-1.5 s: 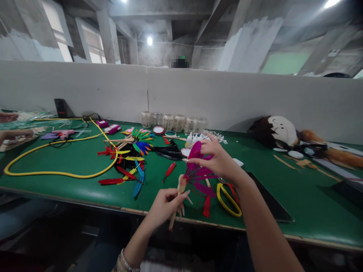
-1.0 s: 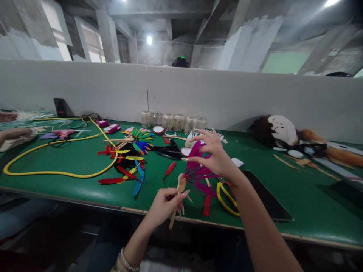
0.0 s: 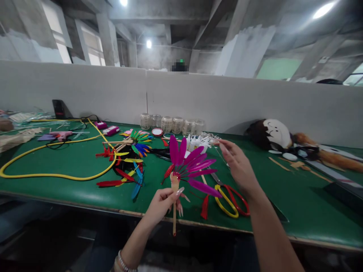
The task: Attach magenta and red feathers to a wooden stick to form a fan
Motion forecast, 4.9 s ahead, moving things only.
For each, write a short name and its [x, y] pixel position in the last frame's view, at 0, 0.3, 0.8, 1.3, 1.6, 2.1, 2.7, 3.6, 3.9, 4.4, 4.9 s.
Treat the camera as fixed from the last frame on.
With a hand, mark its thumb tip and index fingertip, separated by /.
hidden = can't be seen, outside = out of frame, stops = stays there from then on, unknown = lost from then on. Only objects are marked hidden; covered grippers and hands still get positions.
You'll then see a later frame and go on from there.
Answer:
magenta feather fan on wooden stick: [181, 169] [188, 174] [189, 175] [163, 160] [164, 160] [167, 157] [180, 164] [181, 165] [181, 165] [173, 159] [168, 165]
left hand: [181, 190]/[186, 198] [184, 194]/[188, 204] [185, 194]/[189, 204] [169, 178]/[174, 181] [172, 180]/[179, 182] [175, 192]/[179, 187] [182, 194]/[185, 200] [182, 197]/[185, 208] [182, 197]/[185, 208] [177, 192]/[178, 196] [159, 166]/[156, 175]
right hand: [223, 147]/[217, 140] [206, 158]/[199, 159] [206, 157]/[202, 160] [193, 193]/[188, 190] [170, 209]/[175, 216] [169, 208]/[174, 215] [182, 173]/[188, 189] [181, 171]/[186, 189] [182, 172]/[187, 188] [174, 210]/[180, 212] [179, 216]/[184, 219]

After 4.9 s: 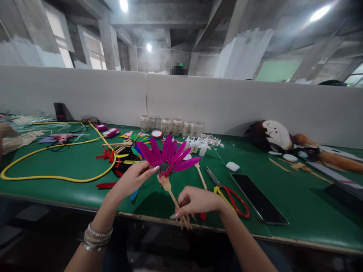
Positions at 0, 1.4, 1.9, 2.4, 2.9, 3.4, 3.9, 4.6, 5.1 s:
magenta feather fan on wooden stick: [166, 166] [167, 164] [167, 165] [168, 163] [182, 147] [180, 148] stops
red feather: [166, 174] [166, 174] [166, 174] [166, 174] [166, 174] [166, 172] [166, 174] [154, 162] [148, 154]
left hand: [156, 168]/[153, 177] [165, 169]/[166, 171] [161, 168]/[160, 171] [154, 168]/[152, 167] [166, 178]/[156, 179] [161, 182]/[163, 183] [159, 183]/[159, 186] [155, 174]/[156, 175] [155, 168]/[155, 170]
right hand: [176, 217]/[181, 220] [177, 217]/[184, 219] [178, 217]/[183, 219] [177, 214]/[181, 216] [177, 190]/[179, 194] [176, 191]/[178, 195] [176, 190]/[178, 195] [175, 190]/[177, 194] [174, 193]/[176, 197]

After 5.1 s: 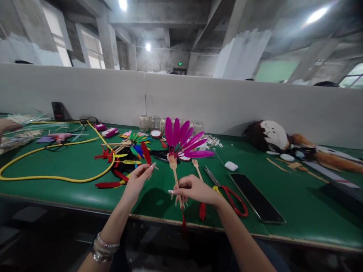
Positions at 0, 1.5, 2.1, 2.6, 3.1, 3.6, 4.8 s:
magenta feather fan on wooden stick: [176, 148] [171, 153] [171, 154] [171, 154] [170, 155] [169, 156] [169, 157]
red feather: [146, 154] [138, 154] [138, 152] [141, 155] [143, 151] [143, 149] [149, 149]
left hand: [153, 167]/[153, 170] [156, 161]/[152, 157] [149, 156]/[148, 155] [155, 158]/[148, 153] [156, 154]/[149, 150] [155, 153]/[149, 150] [162, 158]/[160, 163]
right hand: [173, 193]/[174, 196] [172, 200]/[177, 204] [173, 202]/[178, 204] [173, 203]/[177, 205] [173, 203]/[177, 205] [173, 204]/[179, 207] [173, 205]/[180, 207]

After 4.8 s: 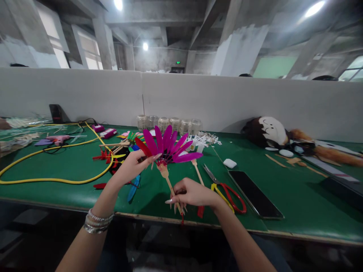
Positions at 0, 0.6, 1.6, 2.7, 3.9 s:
magenta feather fan on wooden stick: [164, 156] [165, 155] [180, 141] stops
red feather: [144, 148] [143, 147] [165, 125] [165, 125] [162, 128]
red feather: [101, 186] [101, 186] [101, 186] hidden [159, 188]
left hand: [157, 157]/[155, 162] [156, 157]/[153, 163] [139, 152]/[146, 167] unknown
right hand: [169, 203]/[176, 205] [169, 203]/[175, 206] [174, 184]/[175, 189] [176, 184]/[178, 191] [175, 188]/[177, 191]

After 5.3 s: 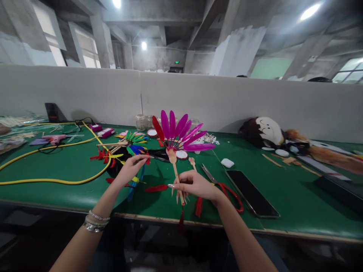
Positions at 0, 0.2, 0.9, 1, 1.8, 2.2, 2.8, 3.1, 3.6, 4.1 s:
magenta feather fan on wooden stick: [174, 143] [174, 143] [173, 143] [173, 143] [173, 143] [172, 143] [170, 144] [170, 144] [169, 146] [168, 149]
red feather: [158, 128] [158, 129] [158, 129] [157, 129] [157, 128] [156, 129] [153, 132] [152, 132] [150, 133] [148, 136]
red feather: [147, 161] [148, 157] [158, 176] [159, 175] [157, 176] [127, 156] [132, 151] [133, 150] [133, 148] [135, 145]
left hand: [146, 159]/[151, 158] [146, 163]/[152, 157] [157, 170]/[157, 171] [158, 169]/[157, 170] [162, 180]/[160, 183] [145, 155]/[146, 160] [151, 152]/[148, 160] [152, 151]/[148, 159] [150, 151]/[148, 156] [151, 151]/[146, 161]
right hand: [173, 188]/[175, 192] [173, 188]/[174, 191] [172, 187]/[174, 191] [172, 187]/[174, 191] [172, 188]/[174, 191] [171, 187]/[172, 193] [171, 192]/[172, 197] [171, 193]/[173, 198] [171, 194]/[176, 199] [172, 197]/[178, 201]

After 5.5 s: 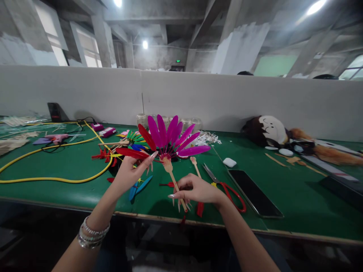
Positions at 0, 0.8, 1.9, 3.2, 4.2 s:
red feather: [146, 137] [145, 139] [140, 144] [140, 145] [142, 143]
red feather: [132, 153] [133, 150] [134, 146] stops
left hand: [155, 157]/[151, 170] [154, 156]/[150, 168] [156, 153]/[154, 160] [166, 154]/[170, 154] [165, 151]/[169, 149]

